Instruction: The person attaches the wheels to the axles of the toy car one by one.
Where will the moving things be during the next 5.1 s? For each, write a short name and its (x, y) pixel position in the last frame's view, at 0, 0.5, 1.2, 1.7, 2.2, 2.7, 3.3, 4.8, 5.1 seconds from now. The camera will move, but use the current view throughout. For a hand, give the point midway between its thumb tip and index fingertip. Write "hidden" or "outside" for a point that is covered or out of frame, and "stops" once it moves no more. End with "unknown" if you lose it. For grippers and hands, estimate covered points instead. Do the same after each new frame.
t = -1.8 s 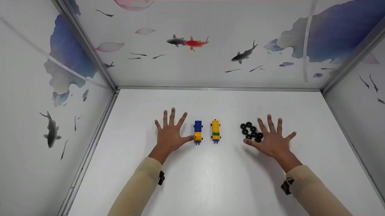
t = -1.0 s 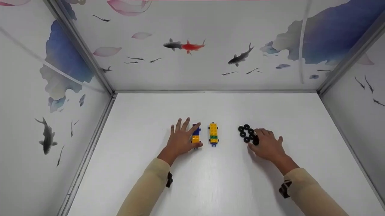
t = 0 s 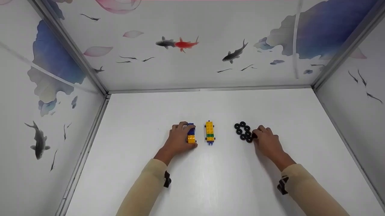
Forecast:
blue and yellow toy car: (191, 134) (189, 132) (190, 134) (191, 134) (192, 133) (196, 134) (200, 135) stops
black toy wheel: (254, 136) (256, 136) (258, 135) (248, 129) (237, 125) (225, 125) (212, 127) stops
left hand: (199, 135) (198, 136) (197, 131) (194, 129) (195, 129) (198, 130) (202, 131) stops
right hand: (256, 136) (257, 136) (259, 135) (250, 129) (237, 126) (226, 127) (212, 129) stops

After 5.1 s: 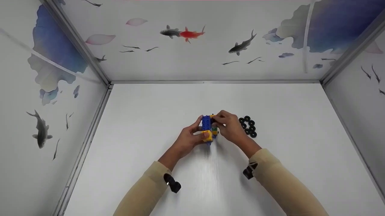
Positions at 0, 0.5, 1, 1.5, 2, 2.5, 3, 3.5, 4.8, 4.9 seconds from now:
blue and yellow toy car: (207, 128) (207, 129) (206, 128) (199, 126) stops
black toy wheel: (213, 121) (213, 121) (212, 120) (204, 118) stops
black toy wheel: (253, 134) (253, 134) (253, 134) (253, 134) (253, 134) (253, 133) (254, 134) (252, 132) (233, 126) (231, 125)
left hand: (208, 124) (210, 125) (209, 124) (204, 124) (203, 125) stops
right hand: (214, 121) (215, 121) (215, 123) (229, 128) (243, 131) (251, 135) (254, 136) (252, 134) (233, 128) (231, 127)

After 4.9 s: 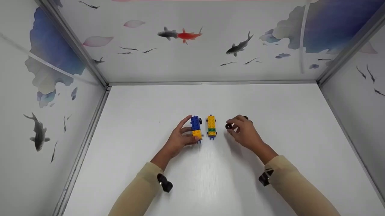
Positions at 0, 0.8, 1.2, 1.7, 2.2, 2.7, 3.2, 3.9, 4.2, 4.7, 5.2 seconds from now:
black toy wheel: (229, 126) (216, 131) (211, 133) (208, 134) stops
right hand: (230, 128) (216, 133) (212, 135) (210, 136) stops

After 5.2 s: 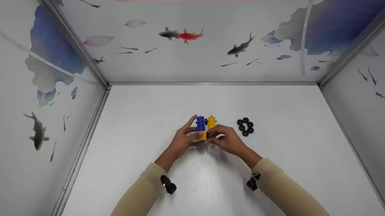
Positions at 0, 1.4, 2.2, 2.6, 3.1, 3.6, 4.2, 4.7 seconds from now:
black toy wheel: (206, 121) hidden (211, 137) (200, 143) (195, 141) (196, 139) hidden hidden
black toy wheel: (208, 136) hidden hidden hidden (196, 124) stops
left hand: (202, 124) (204, 125) (197, 118) (200, 117) (206, 119) (207, 123) (207, 124) (206, 128)
right hand: (209, 137) (208, 120) (213, 130) (207, 141) (204, 144) (205, 141) (207, 141) (210, 144)

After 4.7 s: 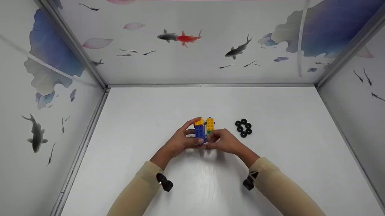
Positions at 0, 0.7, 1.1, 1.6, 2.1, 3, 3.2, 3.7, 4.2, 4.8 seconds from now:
black toy wheel: (248, 131) (248, 131) (249, 131) (249, 130) (249, 131) (239, 124) (234, 123) (222, 123) (213, 124) (207, 126)
right hand: (209, 145) (224, 136) (234, 133) (249, 130) (249, 132) (241, 125) (235, 124) (222, 124) (214, 126) (210, 127)

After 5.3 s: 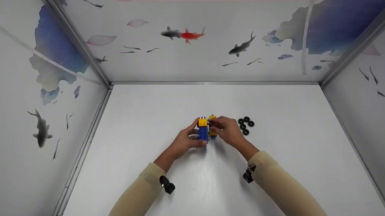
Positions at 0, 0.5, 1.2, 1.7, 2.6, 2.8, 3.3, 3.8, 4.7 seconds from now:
right hand: (212, 125) (213, 126) (210, 126) (210, 126) (212, 126) (213, 126) (222, 127) (231, 127) (243, 129)

